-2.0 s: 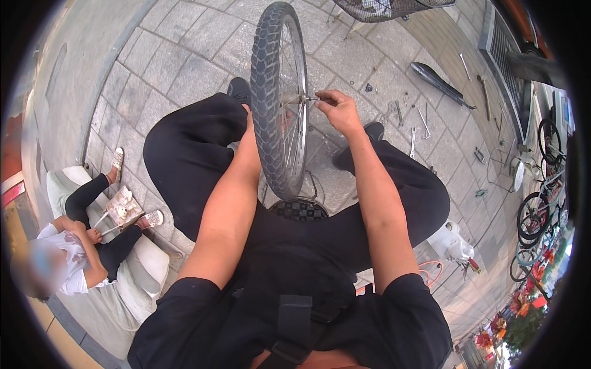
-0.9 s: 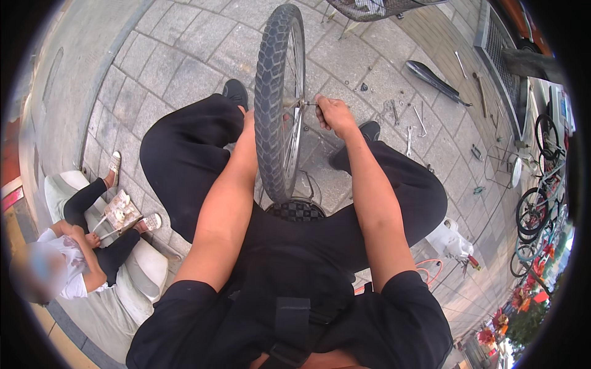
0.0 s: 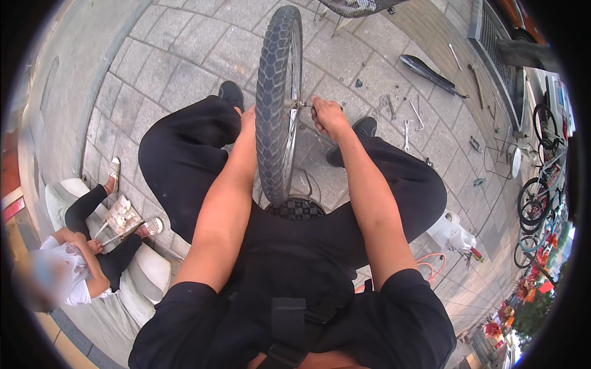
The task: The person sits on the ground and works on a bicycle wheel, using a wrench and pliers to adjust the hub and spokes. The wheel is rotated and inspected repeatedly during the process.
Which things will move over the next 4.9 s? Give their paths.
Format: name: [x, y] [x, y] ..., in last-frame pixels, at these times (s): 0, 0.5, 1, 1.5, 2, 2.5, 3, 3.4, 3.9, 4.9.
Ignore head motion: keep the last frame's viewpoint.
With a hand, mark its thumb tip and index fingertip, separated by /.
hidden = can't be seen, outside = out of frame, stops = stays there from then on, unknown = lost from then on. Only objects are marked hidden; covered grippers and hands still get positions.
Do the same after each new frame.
bicycle wheel: [280, 105] [278, 104] [279, 104] [278, 103] [275, 104] [275, 103] [276, 102] [275, 103] [267, 100] [268, 100]
left hand: [266, 99]/[271, 103] [260, 102]/[276, 102] [258, 100]/[276, 101] [256, 97]/[275, 101] [263, 100]/[271, 103] [261, 99]/[272, 101] [267, 100]/[273, 101] [260, 100]/[265, 101] [253, 106]/[253, 98] [258, 94]/[264, 98]
right hand: [312, 98]/[311, 113] [311, 99]/[311, 113] [311, 101]/[311, 114] [312, 101]/[308, 114] [311, 103]/[308, 117] [313, 103]/[311, 116] [308, 101]/[308, 113] [298, 101]/[298, 107] [296, 99]/[293, 112] [300, 100]/[297, 107]

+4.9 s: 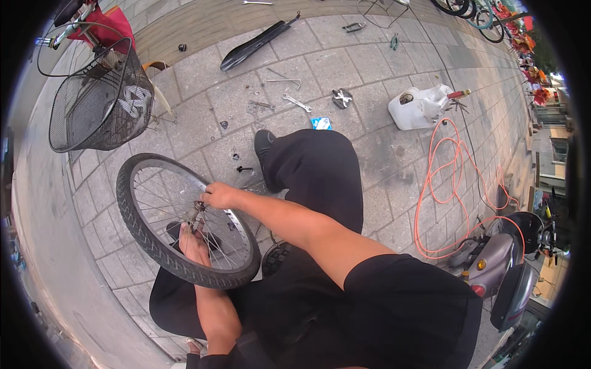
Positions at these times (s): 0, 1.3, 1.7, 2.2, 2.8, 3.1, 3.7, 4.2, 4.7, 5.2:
bicycle wheel: [190, 220] [192, 223] [192, 220] [192, 222] [186, 232] [186, 237] [187, 229] [189, 229] [197, 226] [214, 228]
left hand: [182, 225]/[189, 219] [184, 227]/[189, 222] [183, 227]/[189, 221] [185, 227]/[190, 221] [145, 256]/[135, 248] [146, 242]/[135, 240] [120, 238]/[124, 232] [124, 243]/[127, 237] [136, 232]/[137, 228] [174, 229]/[158, 215]
right hand: [202, 197]/[209, 198] [203, 200]/[212, 207] [201, 202]/[209, 198] [202, 202]/[211, 204] [203, 209]/[211, 206] [239, 150]/[242, 152] [338, 151]/[344, 147] [320, 181]/[337, 165] [328, 188]/[329, 186] [358, 186]/[359, 187]

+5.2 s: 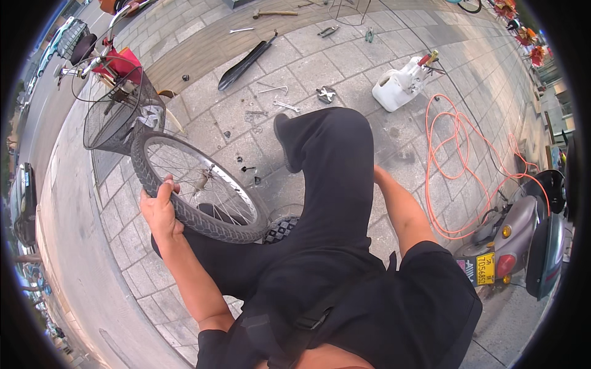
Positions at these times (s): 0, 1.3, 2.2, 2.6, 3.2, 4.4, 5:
bicycle wheel: [200, 186] [297, 16] [293, 26] [271, 47] [218, 153] [222, 143] [254, 121]
green-handled pliers: [369, 35] [369, 35] [341, 31] [294, 17] [184, 110] [208, 117] [229, 152]
left hand: [168, 181]/[160, 176] [283, 9]/outside [274, 29]/[264, 27] [260, 63]/[249, 46] [214, 139]/[193, 132] [204, 109]/[219, 100] [233, 142]/[236, 147]
right hand: [352, 170]/[356, 172] [373, 46]/[378, 45] [342, 37]/[341, 40] [290, 23]/[289, 22] [201, 135]/[191, 130] [220, 134]/[214, 119] [254, 95]/[267, 67]

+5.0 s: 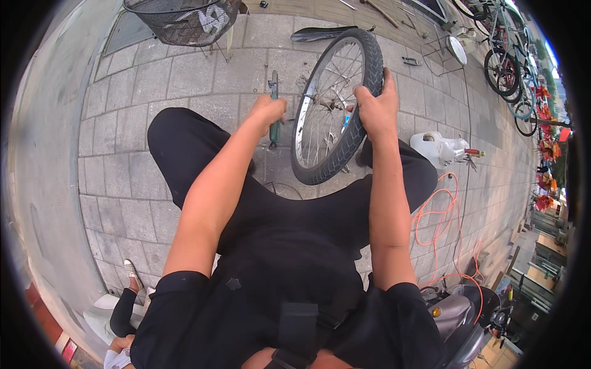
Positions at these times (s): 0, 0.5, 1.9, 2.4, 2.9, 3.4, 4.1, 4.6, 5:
bicycle wheel: [336, 105] [337, 102] [294, 105] [289, 107] [294, 106] [287, 105] [285, 104] [292, 102] [291, 103]
green-handled pliers: [274, 106] [295, 127] hidden [273, 120] [278, 118] [268, 118] [265, 117] [273, 115] [270, 116]
left hand: [287, 101]/[285, 107] [305, 130]/[302, 129] [292, 129]/[281, 144] [271, 130]/[268, 136] [281, 132]/[274, 139] [270, 128]/[263, 130] [262, 130]/[261, 130] [275, 126]/[266, 131] [272, 126]/[263, 124]
right hand: [360, 86]/[381, 69] [347, 87]/[370, 67] [323, 108]/[319, 113] [315, 105]/[313, 117] [318, 110]/[318, 115] [318, 108]/[314, 117] [317, 106]/[311, 115] [319, 105]/[317, 110] [319, 107]/[315, 117]

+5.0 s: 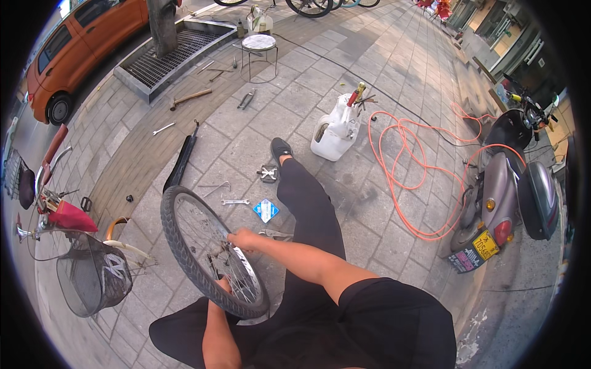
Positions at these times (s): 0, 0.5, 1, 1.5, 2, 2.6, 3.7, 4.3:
bicycle wheel: [215, 252] [213, 252] [213, 249] [215, 251] [215, 249] [211, 250] [204, 254] [200, 256]

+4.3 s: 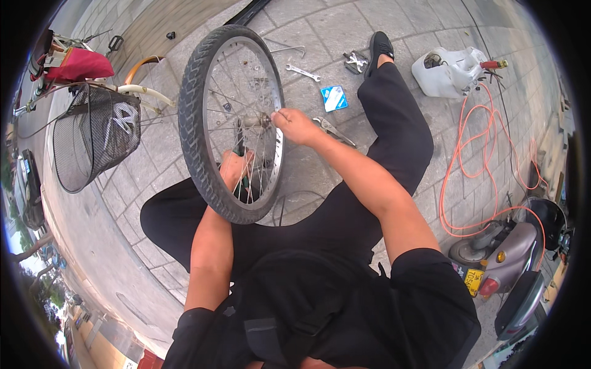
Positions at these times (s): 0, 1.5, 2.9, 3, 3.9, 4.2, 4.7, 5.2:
bicycle wheel: [233, 124] [247, 119] [282, 114] [282, 114] [276, 115] [278, 113] [268, 122] [265, 125]
green-handled pliers: [240, 152] [255, 143] [266, 146] [266, 146] [264, 146] [268, 143] [262, 154] [264, 151]
silver open-end wrench: [303, 72] [308, 102] [304, 125] [304, 125] [303, 123] [304, 124] [284, 107] [301, 114]
left hand: [252, 151]/[250, 158] [276, 145]/[267, 159] [276, 150]/[278, 157] [276, 150]/[278, 157] [275, 148]/[278, 156] [278, 146]/[280, 151] [271, 154]/[272, 156] [272, 154]/[274, 153]
right hand: [271, 116]/[277, 124] [305, 108]/[307, 113] [309, 131]/[310, 125] [309, 131]/[311, 125] [308, 131]/[309, 126] [309, 133]/[311, 125] [277, 88]/[285, 93] [301, 100]/[297, 108]

